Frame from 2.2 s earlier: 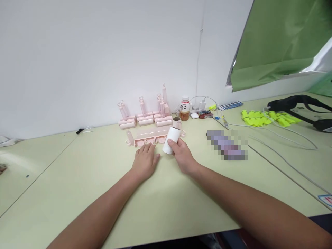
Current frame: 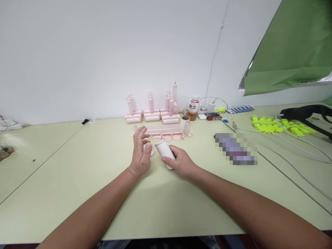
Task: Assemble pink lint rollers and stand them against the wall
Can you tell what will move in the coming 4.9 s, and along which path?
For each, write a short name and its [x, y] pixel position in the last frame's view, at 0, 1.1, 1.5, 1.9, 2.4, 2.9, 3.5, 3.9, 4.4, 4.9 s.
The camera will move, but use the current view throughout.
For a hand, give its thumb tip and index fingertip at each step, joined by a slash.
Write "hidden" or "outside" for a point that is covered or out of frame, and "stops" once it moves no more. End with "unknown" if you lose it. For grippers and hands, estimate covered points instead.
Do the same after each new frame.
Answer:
white lint roll: [165, 154] [173, 145] [172, 144] [172, 142] [173, 141] [173, 144] [164, 158] [163, 161] [164, 161] [167, 160]
pink roller housing: [152, 136] [152, 136] [152, 136] [152, 136] [151, 136] [154, 155] [155, 167] [155, 167] [157, 166] [163, 167]
round pink end cap: [152, 153] [155, 145] [157, 144] [160, 140] [161, 139] [165, 151] [161, 172] hidden hidden hidden
left hand: [152, 144]/[154, 131] [156, 139]/[156, 146] [157, 141]/[156, 145] [155, 142]/[154, 136] [148, 144]/[149, 135] [155, 148]/[151, 147] [156, 151]/[158, 152] [156, 150]/[157, 152] [155, 149]/[158, 147] [155, 153]/[164, 152]
right hand: [161, 158]/[164, 155] [177, 138]/[178, 138] [176, 140]/[177, 140] [176, 141]/[176, 141] [177, 141]/[180, 138] [177, 139]/[178, 138] [164, 151]/[165, 148] [163, 153]/[163, 150] [161, 166]/[165, 141] [167, 167]/[160, 144]

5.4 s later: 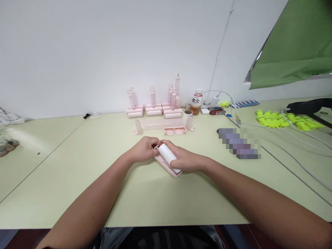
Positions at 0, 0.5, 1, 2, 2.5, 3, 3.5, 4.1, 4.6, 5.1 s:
white lint roll: [169, 156] [171, 152] [172, 155] [183, 140] [182, 142] [179, 146] [179, 146] [180, 145] [180, 148] [189, 137]
pink roller housing: [166, 164] [168, 160] [169, 162] [176, 141] [175, 144] [172, 148] [172, 148] [173, 148] [171, 150] [180, 138]
translucent pink handle: [139, 127] [139, 127] [139, 127] [157, 138] [163, 146] [159, 148] [159, 149] [163, 150] [157, 150] [163, 138]
pink hanging loop cap: [136, 131] [136, 131] [136, 131] [136, 131] [136, 131] [136, 131] [136, 131] [136, 131] [136, 131] [143, 140]
left hand: [155, 153]/[161, 152] [166, 153]/[164, 143] [170, 150]/[163, 143] [161, 141]/[154, 139] [165, 150]/[164, 144] [163, 152]/[163, 148] [164, 152]/[163, 152] [163, 149]/[154, 161] [155, 137]/[152, 143] [143, 135]/[141, 137]
right hand: [173, 165]/[158, 147] [171, 160]/[157, 139] [167, 159]/[156, 140] [178, 137]/[174, 131] [175, 140]/[174, 133] [171, 145]/[172, 134] [171, 146]/[172, 135] [173, 147]/[172, 133] [175, 149]/[167, 141] [187, 133]/[175, 130]

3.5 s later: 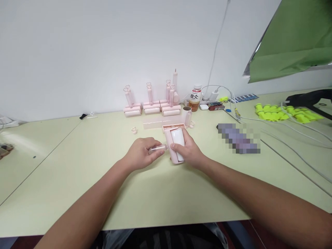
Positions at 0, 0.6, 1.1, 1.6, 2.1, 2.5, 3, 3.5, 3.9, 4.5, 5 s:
white lint roll: [178, 144] [180, 143] [180, 147] [188, 135] [189, 136] [189, 136] [189, 139] [187, 140] [185, 139] [176, 131] [170, 125]
pink roller housing: [172, 147] [173, 146] [171, 148] [180, 135] [180, 136] [179, 137] [180, 138] [178, 140] [177, 139] [195, 128] [172, 132]
translucent pink handle: [158, 148] [163, 149] [156, 149] [163, 137] [161, 137] [162, 137] [162, 138] [162, 138] [162, 139] [177, 144] [182, 149]
pink hanging loop cap: [134, 130] [134, 130] [134, 130] [142, 139] [146, 137] [146, 138] [146, 138] [148, 138] [153, 144] [165, 155] [186, 167]
left hand: [164, 151]/[163, 151] [163, 148]/[154, 160] [154, 136]/[151, 142] [142, 134]/[140, 136] [149, 134]/[145, 136] [147, 133]/[147, 136] [156, 141]/[155, 138] [155, 141]/[154, 139] [155, 142]/[155, 139] [176, 159]/[177, 162] [152, 128]/[153, 118]
right hand: [170, 144]/[171, 133] [172, 145]/[171, 131] [175, 147]/[166, 139] [187, 131]/[174, 128] [186, 134]/[174, 130] [184, 135]/[175, 128] [184, 138]/[175, 130] [181, 139]/[174, 132] [180, 137]/[174, 131] [175, 145]/[167, 137] [167, 143]/[176, 149]

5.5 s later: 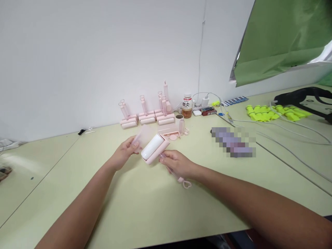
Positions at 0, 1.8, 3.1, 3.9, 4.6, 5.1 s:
pink roller housing: [157, 152] [146, 126] stops
translucent pink handle: [173, 172] [141, 113] stops
pink hanging loop cap: [186, 184] hidden [141, 102] stops
white lint roll: [179, 122] [179, 122] [179, 122] [188, 118] [192, 132] [178, 165]
round pink end cap: [174, 137] [174, 137] [174, 137] [175, 145] [168, 150] [161, 154]
round pink end cap: [164, 139] [164, 139] hidden [166, 146] hidden hidden
left hand: [139, 141]/[144, 138] [143, 114]/[141, 114] [170, 144]/[173, 144] [190, 164]/[183, 153] [174, 158]/[182, 152] [164, 154]/[163, 153]
right hand: [160, 160]/[166, 164] [155, 162]/[157, 168] [161, 161]/[166, 165] [195, 114]/[191, 115] [202, 116]/[203, 125] [169, 162]/[167, 147]

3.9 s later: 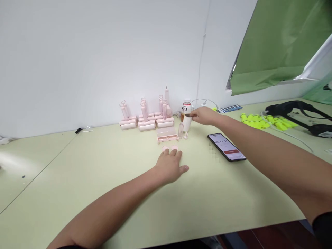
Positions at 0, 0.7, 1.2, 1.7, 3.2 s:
white lint roll: [187, 122] [192, 136] [178, 168] [175, 167] [176, 150]
round pink end cap: [175, 148] [169, 152] [163, 156] [166, 156] [184, 143]
round pink end cap: [166, 149] hidden hidden hidden [159, 180]
left hand: [188, 167]/[181, 156] [173, 161]/[181, 155] [164, 156]/[163, 155] [169, 165]/[168, 147] [161, 185]/[161, 182]
right hand: [194, 119]/[190, 120] [201, 122]/[202, 129] [169, 164]/[167, 149] [169, 163]/[166, 146] [178, 142]/[179, 143]

